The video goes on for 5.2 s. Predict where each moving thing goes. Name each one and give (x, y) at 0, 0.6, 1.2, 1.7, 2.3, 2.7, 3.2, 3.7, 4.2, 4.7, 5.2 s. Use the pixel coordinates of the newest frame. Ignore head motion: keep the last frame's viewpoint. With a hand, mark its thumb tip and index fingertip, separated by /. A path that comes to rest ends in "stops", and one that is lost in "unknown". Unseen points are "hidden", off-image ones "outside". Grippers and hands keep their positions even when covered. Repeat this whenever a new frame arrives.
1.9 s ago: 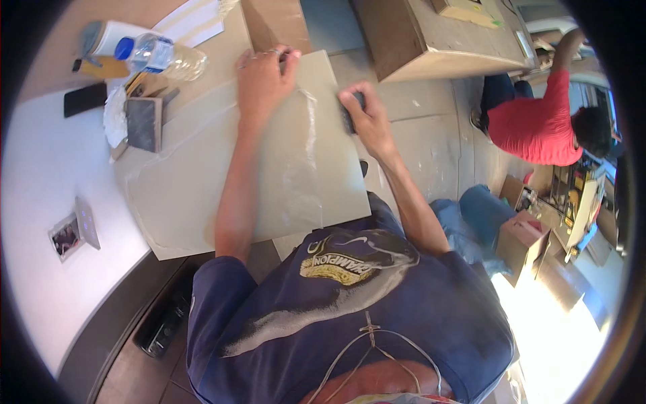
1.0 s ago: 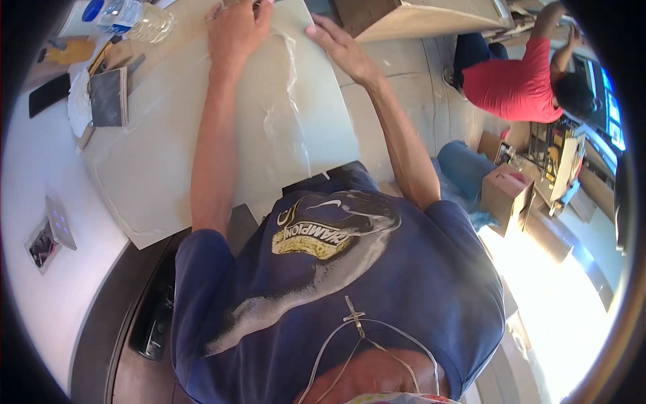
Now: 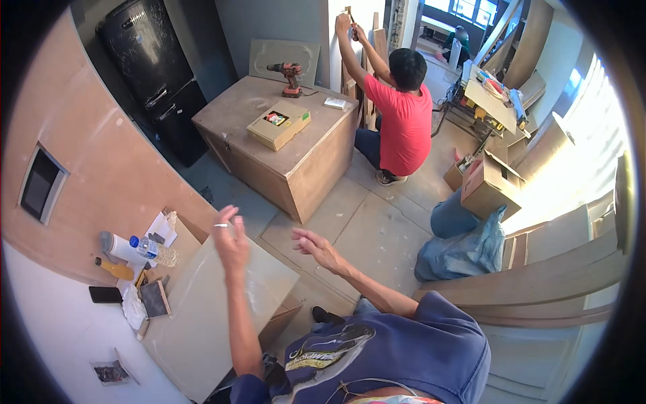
large beige panel with protective film: (214, 308) (214, 308) (214, 308) (214, 308) (214, 308) (214, 308) (214, 308) (214, 308) (219, 316) (228, 314) (231, 312)
left hand: (238, 219)/(235, 211) (358, 176)/(370, 167) (341, 195)/(331, 180) (262, 276)/(249, 266) (219, 311)/(208, 303) (216, 312)/(205, 307) (218, 312)/(206, 306) (213, 310)/(204, 305) (183, 379)/(179, 385) (189, 385)/(194, 393) (171, 270)/(153, 274)
right hand: (304, 240)/(294, 231) (392, 197)/(379, 174) (391, 182)/(355, 184) (342, 236)/(327, 225) (295, 266)/(283, 249) (289, 271)/(282, 255) (282, 261)/(287, 259) (305, 288)/(305, 288) (295, 272)/(288, 274) (297, 270)/(290, 270) (306, 271)/(297, 274)

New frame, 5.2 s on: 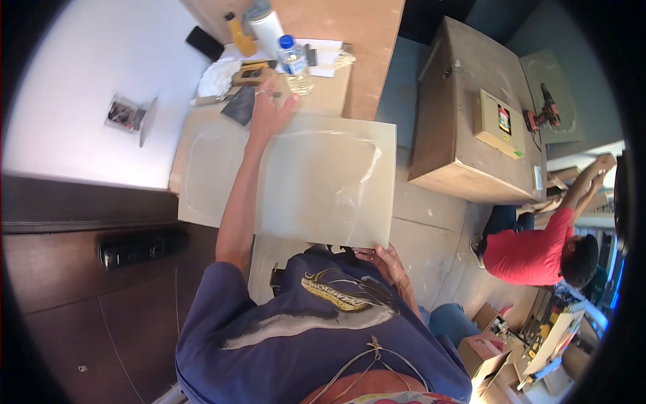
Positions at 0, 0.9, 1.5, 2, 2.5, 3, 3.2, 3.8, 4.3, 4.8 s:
clear plastic bottle with blue cap: (295, 66) (294, 88) (208, 85) (190, 94) (186, 94) (185, 86) (183, 90) stops
square wooden sanding block: (241, 105) (241, 105) (241, 105) (241, 105) (241, 105) (241, 105) (241, 105) (250, 103) (239, 58) (244, 64)
left hand: (295, 97)/(275, 79) (327, 111)/(311, 101) (233, 87)/(214, 88) (207, 94)/(189, 96) (206, 99)/(191, 97) (205, 92)/(190, 89) (205, 96)/(189, 93) (260, 116)/(236, 96) (252, 69)/(234, 60) (254, 106)/(259, 98)
right hand: (375, 247)/(367, 233) (392, 231)/(387, 212) (423, 219)/(429, 203) (408, 223)/(415, 207) (426, 197)/(436, 182) (415, 191)/(424, 180) (409, 193)/(420, 180) (410, 196)/(424, 184) (419, 236)/(411, 224) (397, 239)/(384, 224)

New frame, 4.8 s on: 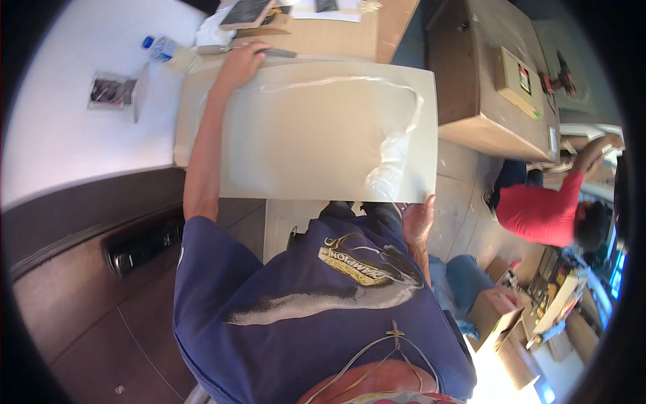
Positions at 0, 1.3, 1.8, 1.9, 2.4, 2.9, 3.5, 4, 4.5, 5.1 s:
large beige panel with protective film: (315, 128) (326, 121) (339, 118) (340, 116) (354, 110) (358, 112) (335, 143) stops
left hand: (264, 57)/(269, 47) (195, 86)/(194, 96) (205, 163)/(210, 172) (214, 176)/(219, 176) (247, 191)/(246, 187) (262, 186)/(262, 182) (256, 182)/(255, 177) (258, 201)/(263, 191) (285, 215)/(289, 206) (269, 191)/(272, 184)
right hand: (436, 196)/(419, 179) (454, 166)/(440, 149) (458, 71)/(439, 66) (450, 53)/(434, 50) (444, 32)/(423, 28) (420, 82)/(415, 69) (430, 78)/(437, 60) outside outside outside

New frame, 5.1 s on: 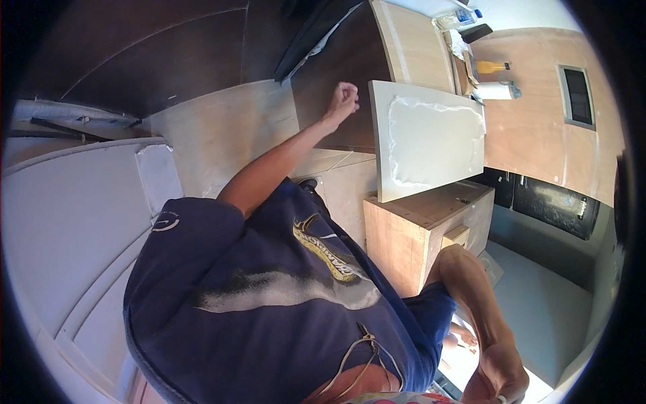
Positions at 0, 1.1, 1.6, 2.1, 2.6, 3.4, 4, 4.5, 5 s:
left hand: (356, 89)/(355, 90) (378, 66)/(374, 65) (381, 71)/(378, 70) (385, 71)/(382, 71) (387, 72)/(384, 70) (385, 70)/(383, 67) (383, 68)/(380, 65) (376, 58)/(373, 57) (447, 112)/(454, 109)
right hand: (469, 386)/(497, 370) (519, 186)/(518, 135) (466, 166)/(490, 141) (439, 160)/(466, 144) (425, 138)/(457, 121) (418, 124)/(452, 116) (422, 95)/(455, 91) (388, 90)/(419, 94) (423, 200)/(431, 206)

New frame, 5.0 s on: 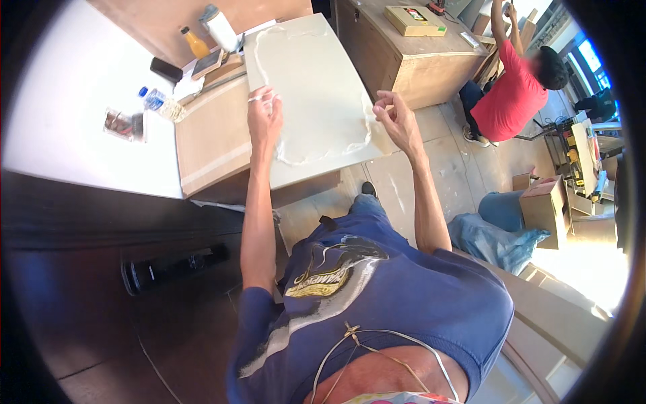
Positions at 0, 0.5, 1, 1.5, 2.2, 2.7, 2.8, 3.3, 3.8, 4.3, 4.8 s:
left hand: (272, 97)/(266, 88) (318, 40)/(314, 30) (305, 24)/(306, 25) (315, 26)/(305, 18) (319, 30)/(321, 32) (316, 29)/(319, 31) (317, 29)/(321, 31) (315, 29)/(319, 30) (315, 29)/(318, 31) (325, 34)/(325, 28) (329, 39)/(328, 36)
right hand: (376, 109)/(381, 94) (413, 105)/(415, 99) (335, 29)/(335, 22) (325, 28)/(326, 28) (336, 31)/(333, 30) (336, 30)/(335, 29) (339, 30)/(336, 28) (344, 34)/(341, 32) (334, 35)/(334, 31) (330, 35)/(333, 36) (340, 40)/(341, 37)

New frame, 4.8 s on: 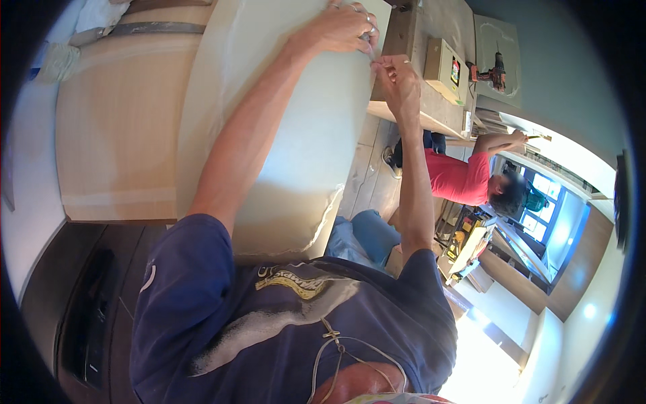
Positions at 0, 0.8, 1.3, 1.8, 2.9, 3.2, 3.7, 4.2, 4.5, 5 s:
left hand: (366, 51)/(368, 44) (368, 50)/(369, 45) (360, 47)/(383, 42) (362, 49)/(368, 42) (355, 61)/(363, 64) (358, 61)/(361, 63) (359, 50)/(381, 46) (370, 67)/(386, 61) (362, 81)/(361, 81) (360, 79)/(361, 80)
right hand: (376, 66)/(381, 61) (385, 71)/(389, 61) (380, 71)/(380, 67) (383, 67)/(383, 64) (386, 68)/(381, 64) (376, 86)/(375, 75) (375, 83)/(375, 81) (380, 79)/(381, 76) (381, 91)/(381, 84) (374, 92)/(374, 87)

